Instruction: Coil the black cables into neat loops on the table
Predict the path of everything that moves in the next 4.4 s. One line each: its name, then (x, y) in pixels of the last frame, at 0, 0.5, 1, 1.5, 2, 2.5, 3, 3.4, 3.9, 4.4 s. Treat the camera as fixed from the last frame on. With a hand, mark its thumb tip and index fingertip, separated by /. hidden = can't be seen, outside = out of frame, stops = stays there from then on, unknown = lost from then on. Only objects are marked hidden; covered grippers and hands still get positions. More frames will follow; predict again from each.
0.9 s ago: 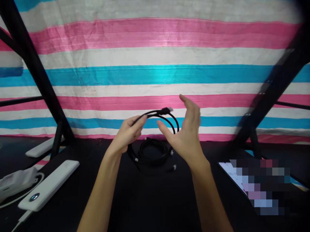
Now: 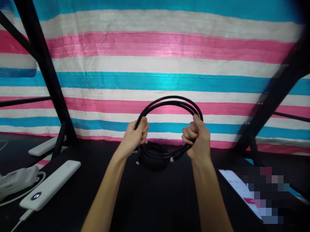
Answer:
black HDMI cable: (169, 126) (164, 141) (156, 129) (156, 135) (154, 153) (155, 151) (155, 149) (156, 141) (156, 131) (154, 128)
left hand: (147, 116)/(142, 131) (154, 121)/(142, 135) (134, 117)/(137, 127) (145, 131)/(142, 136) (143, 155)/(137, 144) (143, 147)/(143, 146) (145, 141)/(143, 141) (143, 128)/(142, 133) (138, 117)/(137, 129) (132, 112)/(129, 128)
right hand: (195, 113)/(202, 134) (173, 126)/(179, 135) (171, 121)/(174, 129) (167, 140)/(167, 137) (166, 156)/(164, 154) (168, 153)/(167, 152) (166, 144)/(167, 146) (168, 130)/(167, 134) (169, 122)/(170, 128) (167, 121)/(174, 132)

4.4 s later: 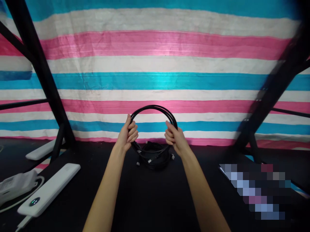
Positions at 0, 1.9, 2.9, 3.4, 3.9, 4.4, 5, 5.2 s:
black HDMI cable: (154, 129) (155, 153) (155, 153) (155, 153) (155, 153) (155, 153) (125, 157) (118, 156)
coiled black cable bundle: (155, 157) (155, 157) (155, 157) (155, 157) (155, 157) (155, 156) (125, 161) (118, 161)
left hand: (130, 113)/(128, 129) (137, 139)/(136, 138) (117, 133)/(118, 136) (133, 143)/(130, 148) (134, 148)/(132, 150) (146, 148)/(143, 147) (116, 146)/(114, 146) (110, 145)/(108, 144)

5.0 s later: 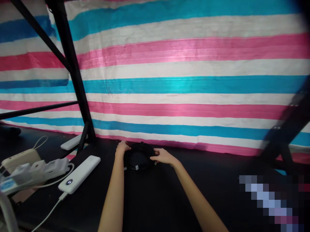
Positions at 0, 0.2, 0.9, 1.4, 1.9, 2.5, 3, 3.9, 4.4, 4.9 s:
black HDMI cable: (139, 155) (132, 154) (126, 150) (128, 151) (125, 146) (139, 137) (156, 138) (186, 151) (175, 153) (180, 151)
coiled black cable bundle: (139, 159) (132, 158) (126, 155) stops
left hand: (130, 145)/(128, 144) (125, 143)/(123, 143) (113, 131)/(112, 131) (119, 141)/(117, 141) (119, 133)/(119, 136) (121, 114)/(132, 124) (135, 118)/(136, 124) (100, 120)/(98, 126) (127, 127)/(128, 129) unknown
right hand: (151, 158)/(150, 153) (143, 162)/(142, 148) (136, 146)/(136, 145) (139, 144)/(137, 145) (137, 139)/(136, 139) (157, 126)/(158, 128) (178, 125)/(171, 129) (251, 131)/(254, 141) (227, 126)/(217, 127) (217, 119)/(211, 120)

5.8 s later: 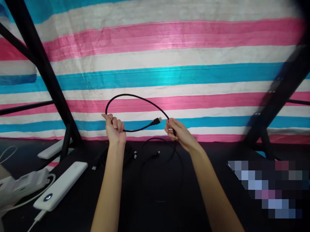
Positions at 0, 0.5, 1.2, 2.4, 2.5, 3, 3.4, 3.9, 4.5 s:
black HDMI cable: (148, 129) (153, 132) (137, 123) (170, 136) (178, 141) (167, 157) (170, 136) (166, 155) (176, 128)
left hand: (105, 113)/(114, 117) (127, 111)/(129, 117) (81, 108)/(90, 123) (186, 151)/(177, 160) (182, 158)/(176, 162) (160, 145)/(165, 150) (145, 132)/(153, 130) (151, 135)/(157, 135) (153, 125)/(156, 128)
right hand: (168, 119)/(167, 126) (175, 113)/(170, 117) (162, 124)/(165, 122) (185, 120)/(196, 107) (169, 139)/(171, 126) (168, 157)/(166, 150) (191, 131)/(180, 127) (165, 134)/(163, 133) (199, 112)/(196, 110)

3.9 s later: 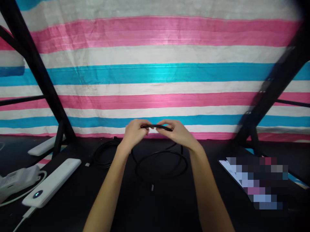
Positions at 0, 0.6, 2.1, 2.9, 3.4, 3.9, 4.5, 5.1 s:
black HDMI cable: (159, 151) (170, 124) (151, 133) (146, 128) (153, 133) (157, 146) (157, 135) (158, 134)
left hand: (145, 132)/(151, 131) (148, 122)/(150, 125) (157, 138)/(162, 126) (136, 111)/(130, 102) (141, 112)/(141, 124) (156, 122)/(146, 135) (152, 117)/(140, 130) (147, 119)/(147, 124)
right hand: (158, 131)/(156, 130) (192, 109)/(189, 107) (161, 124)/(154, 125) (161, 119)/(161, 106) (168, 112)/(167, 120) (160, 121)/(167, 132) (167, 113)/(178, 127) (169, 111)/(181, 126)

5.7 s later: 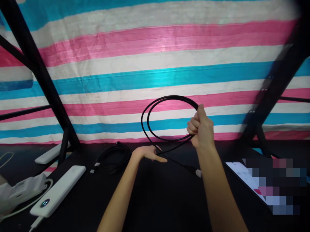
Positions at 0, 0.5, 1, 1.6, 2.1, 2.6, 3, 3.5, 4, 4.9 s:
black HDMI cable: (170, 122) (178, 126) (169, 125) (169, 124) (175, 119) (178, 119) (186, 117) (183, 120) (181, 120) (161, 128)
left hand: (167, 162)/(162, 154) (138, 140)/(135, 141) (144, 130)/(144, 132) (142, 126)/(144, 130) (151, 136)/(149, 134) (155, 143)/(153, 132) (155, 136)/(154, 139) (151, 148)/(149, 148) (160, 142)/(154, 132) (147, 116)/(148, 128)
right hand: (199, 103)/(204, 124) (201, 107)/(211, 125) (187, 111)/(197, 127) (196, 108)/(204, 126) (215, 103)/(214, 125) (220, 102)/(216, 126) (231, 101)/(226, 126) unknown

